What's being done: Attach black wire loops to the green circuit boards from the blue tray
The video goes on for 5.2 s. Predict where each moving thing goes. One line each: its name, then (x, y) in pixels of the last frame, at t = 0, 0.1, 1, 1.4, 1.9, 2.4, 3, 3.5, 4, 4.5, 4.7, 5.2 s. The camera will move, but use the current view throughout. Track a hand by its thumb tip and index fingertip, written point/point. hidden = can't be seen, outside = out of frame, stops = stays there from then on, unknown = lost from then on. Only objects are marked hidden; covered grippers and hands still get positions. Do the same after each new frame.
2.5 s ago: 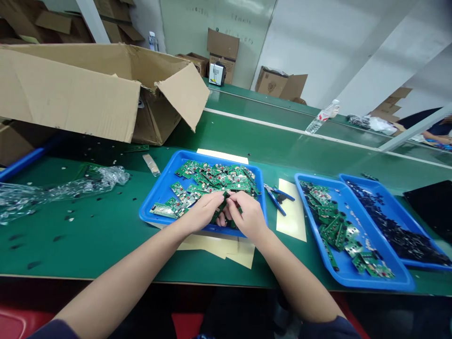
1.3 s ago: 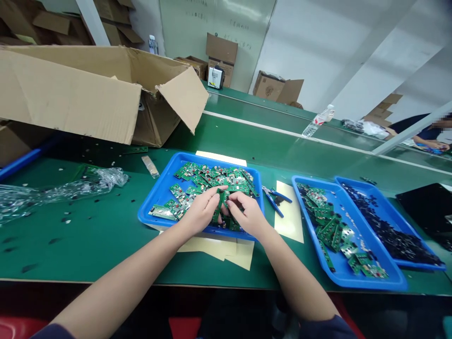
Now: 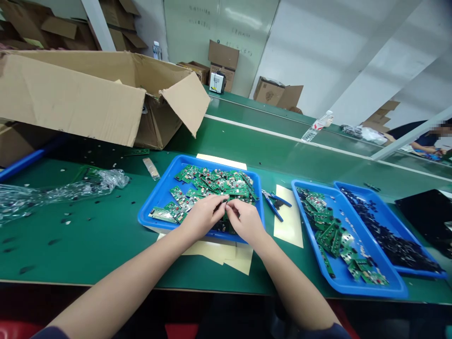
green circuit board: (225, 205) (226, 205) (227, 203) (226, 205) (228, 206) (229, 209) (227, 209) (222, 214) (224, 214) (229, 213) (231, 208) (233, 215)
left hand: (224, 205)/(230, 200) (224, 205)/(230, 200) (223, 204)/(231, 197) (224, 206)/(232, 200) (226, 207)/(234, 202) (225, 205)/(232, 203) (224, 204)/(230, 200) (227, 201)/(233, 197) (229, 202)/(234, 195) (230, 199)/(232, 193) (228, 197)/(231, 189) (233, 207)/(234, 195)
right hand: (228, 206)/(225, 212) (228, 207)/(226, 213) (230, 206)/(228, 212) (229, 207)/(229, 214) (230, 209)/(232, 216) (233, 203)/(232, 212) (232, 200)/(231, 204) (234, 201)/(231, 205) (236, 201)/(232, 206) (239, 203)/(235, 207) stops

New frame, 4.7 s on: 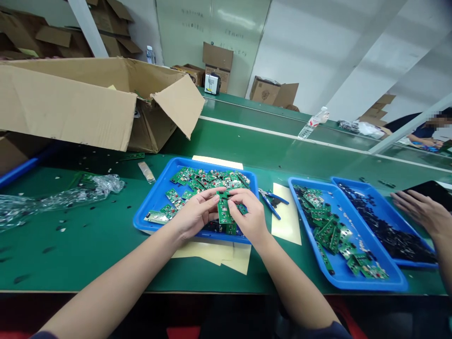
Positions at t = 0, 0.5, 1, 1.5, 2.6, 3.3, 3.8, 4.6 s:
green circuit board: (225, 209) (227, 216) (225, 218) (225, 217) (222, 215) (221, 207) (222, 212) (230, 190)
left hand: (222, 198)/(225, 189) (226, 208)/(228, 196) (227, 207)/(229, 198) (226, 208)/(228, 200) (221, 204)/(225, 197) (218, 200)/(221, 191) (222, 206)/(228, 198) (222, 203)/(225, 189)
right hand: (232, 203)/(229, 207) (234, 202)/(232, 207) (231, 205)/(232, 212) (231, 206)/(232, 214) (228, 204)/(226, 208) (225, 205)/(224, 196) (223, 209)/(222, 206) (239, 198)/(239, 182)

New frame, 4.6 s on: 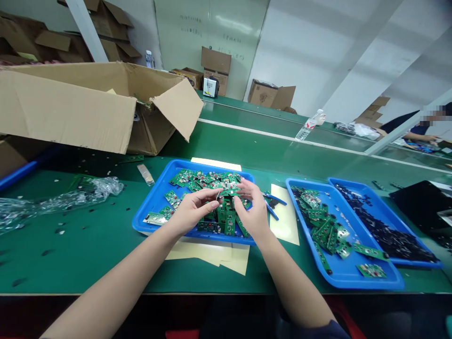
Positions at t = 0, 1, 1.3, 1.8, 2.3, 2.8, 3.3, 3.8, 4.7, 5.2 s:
green circuit board: (229, 191) (229, 198) (225, 202) (219, 218) (222, 207) (225, 209) (220, 206) (222, 207) stops
left hand: (221, 204)/(224, 191) (222, 207)/(224, 192) (224, 208)/(226, 193) (225, 207)/(231, 203) (224, 208)/(229, 202) (223, 213)/(229, 204) (212, 199)/(217, 185) (216, 205)/(226, 195) (221, 205)/(223, 192) (223, 212)/(230, 203)
right hand: (237, 199)/(238, 183) (230, 202)/(230, 203) (226, 203)/(223, 199) (229, 203)/(223, 205) (229, 202)/(224, 208) (228, 202)/(231, 206) (228, 200)/(224, 203) (225, 210)/(226, 219) (223, 206)/(226, 195) (230, 201)/(229, 202)

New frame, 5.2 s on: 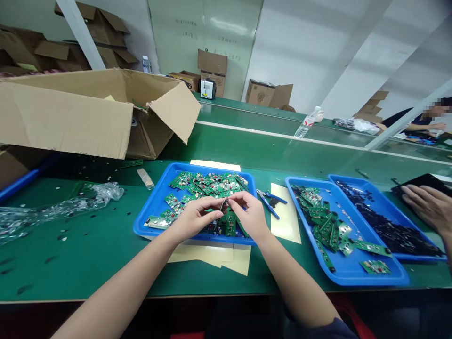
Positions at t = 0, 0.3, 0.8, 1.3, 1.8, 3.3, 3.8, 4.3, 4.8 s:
green circuit board: (223, 207) (222, 206) (224, 209) (221, 209) (222, 210) (220, 213) (227, 197) (219, 197) (320, 204)
left hand: (222, 213)/(230, 204) (222, 213)/(227, 200) (221, 211)/(228, 202) (214, 205)/(224, 196) (218, 208)/(226, 196) (218, 215)/(226, 210) (216, 207)/(220, 202) (215, 195)/(211, 193) (217, 196)/(218, 190)
right hand: (230, 202)/(228, 203) (241, 195)/(240, 192) (230, 204)/(229, 209) (224, 203)/(224, 213) (223, 208)/(229, 216) (222, 215)/(225, 218) (230, 203)/(232, 205) (212, 210)/(219, 185) (317, 210)/(332, 200)

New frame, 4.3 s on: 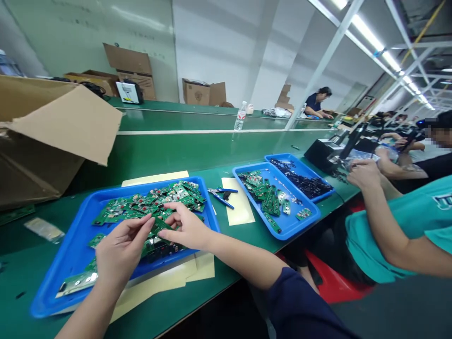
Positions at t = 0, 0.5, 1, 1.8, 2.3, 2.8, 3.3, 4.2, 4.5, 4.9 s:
green circuit board: (161, 220) (259, 188) hidden hidden hidden hidden hidden hidden hidden hidden
left hand: (153, 222)/(150, 219) (156, 221)/(159, 213) (156, 225)/(162, 222) (143, 225)/(151, 221) (148, 325)/(157, 311) outside unknown
right hand: (155, 239)/(160, 207) (258, 195)/(265, 182) (246, 198)/(242, 198) (231, 198)/(232, 201) (230, 198)/(229, 197) (158, 250)/(153, 249) (160, 248)/(157, 247) (162, 251)/(163, 248) stops

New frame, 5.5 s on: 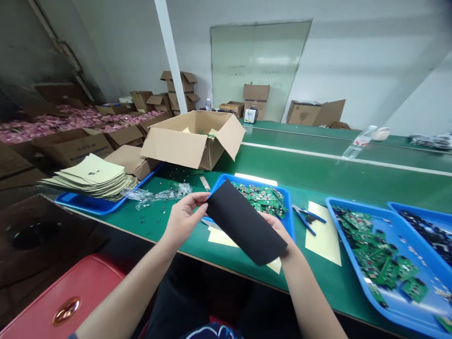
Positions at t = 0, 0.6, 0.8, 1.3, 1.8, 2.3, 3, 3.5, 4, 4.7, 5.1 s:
black adhesive sheet with yellow backing: (245, 223) (257, 258) (253, 260) (261, 278) (259, 281) (255, 280) (249, 284) (211, 252) (222, 244) (224, 238) (225, 237)
thin black strip: hidden hidden hidden hidden hidden (255, 235) (250, 238) (318, 236) (303, 237) (298, 232) (302, 211)
left hand: (208, 205)/(210, 196) (230, 230)/(231, 219) (234, 233)/(233, 225) (245, 242)/(245, 239) (243, 243)/(247, 243) (237, 242)/(239, 239) (232, 243)/(234, 241) (191, 231)/(192, 229) (203, 225)/(203, 223) (226, 263)/(230, 246) (238, 253)/(237, 242)
right hand: (255, 217)/(246, 219) (264, 240)/(257, 236) (264, 242)/(257, 228) (255, 237)/(248, 237) (252, 238)/(247, 240) (265, 231)/(261, 235) (259, 234)/(255, 237) (351, 225)/(346, 225) (326, 225)/(316, 227) (319, 218)/(311, 219) (307, 187)/(302, 192)

